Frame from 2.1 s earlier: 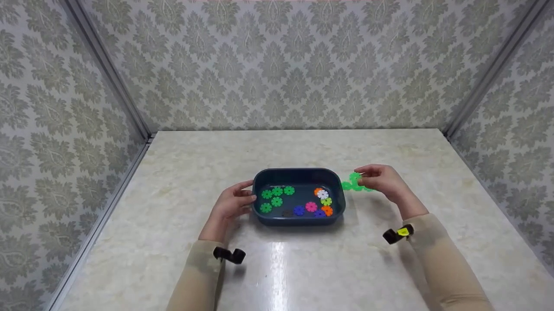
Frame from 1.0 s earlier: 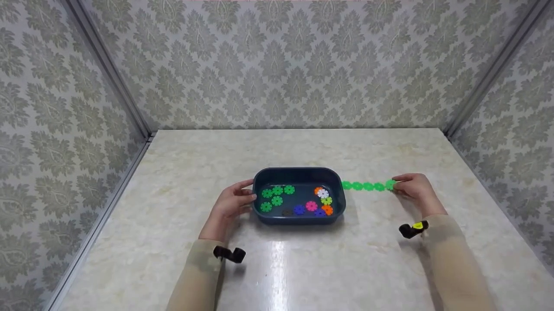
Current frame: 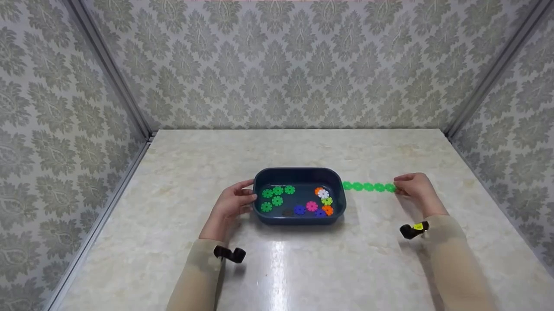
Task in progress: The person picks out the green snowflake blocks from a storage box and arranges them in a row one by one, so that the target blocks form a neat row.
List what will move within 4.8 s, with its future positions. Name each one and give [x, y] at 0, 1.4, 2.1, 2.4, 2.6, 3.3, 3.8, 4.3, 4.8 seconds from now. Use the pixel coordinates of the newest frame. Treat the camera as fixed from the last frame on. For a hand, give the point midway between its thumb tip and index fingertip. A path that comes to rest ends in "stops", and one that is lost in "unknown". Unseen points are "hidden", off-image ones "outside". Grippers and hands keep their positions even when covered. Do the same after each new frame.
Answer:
green snowflake block: [290, 190] [290, 190] [290, 190] [290, 190] [290, 190] [293, 197] [293, 196] [301, 189] [319, 183]
right hand: [389, 179] [320, 170] [290, 180] [286, 185] [286, 188] [288, 194] [288, 194] [297, 187] [315, 181]

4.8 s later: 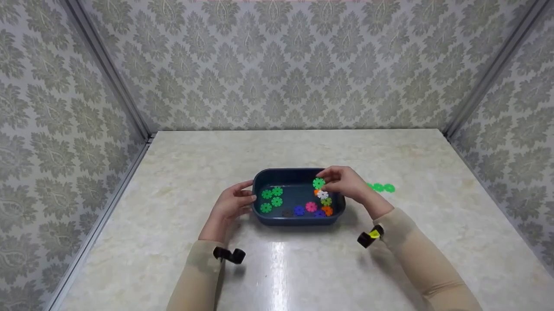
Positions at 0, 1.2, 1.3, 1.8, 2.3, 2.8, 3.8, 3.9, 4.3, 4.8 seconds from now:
green snowflake block: [319, 183] [382, 176] [385, 176] [399, 182] [401, 186] stops
right hand: [314, 181] [376, 173] [380, 174] [395, 178] [396, 185] [397, 184] [391, 175] [385, 172] [356, 165] [320, 170]

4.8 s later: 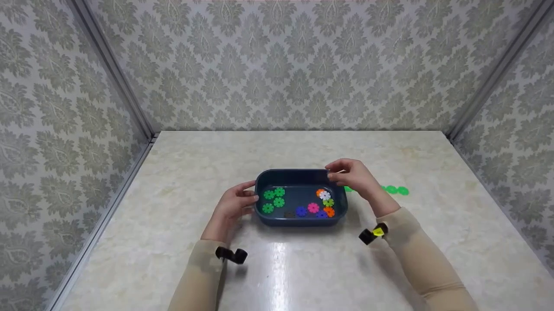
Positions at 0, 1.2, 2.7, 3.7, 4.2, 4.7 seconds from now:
green snowflake block: [267, 208] [267, 208] [277, 205] [315, 185] [347, 181] [372, 178]
right hand: [322, 171] [263, 202] [271, 202] [311, 182] [341, 177] [367, 174]

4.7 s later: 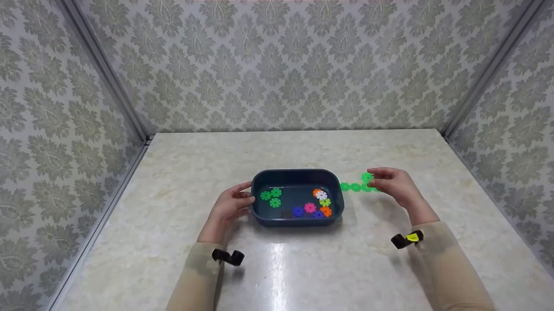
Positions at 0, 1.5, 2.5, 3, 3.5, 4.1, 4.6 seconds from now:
green snowflake block: [368, 177] [410, 187] stops
right hand: [363, 173] [409, 184] [405, 177] [376, 167] [335, 170] [292, 181] [273, 193]

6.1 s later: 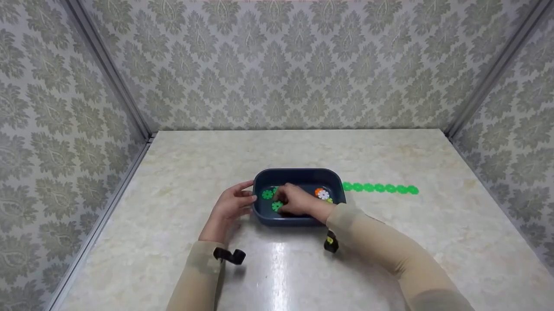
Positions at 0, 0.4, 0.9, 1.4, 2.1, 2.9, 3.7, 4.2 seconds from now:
green snowflake block: [277, 206] [278, 206] [284, 199] [301, 192] [334, 184] [380, 177] [414, 177] [423, 185]
right hand: [271, 204] [272, 204] [280, 197] [297, 190] [329, 182] [374, 174] [409, 174] [420, 184]

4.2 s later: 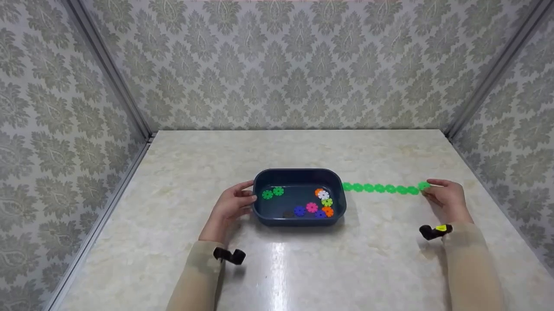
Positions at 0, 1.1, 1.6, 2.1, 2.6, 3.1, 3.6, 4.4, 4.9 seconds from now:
right hand: [420, 185] [422, 186] [409, 173] [378, 164] [345, 163] [311, 169] [283, 178] [274, 191] [279, 196]

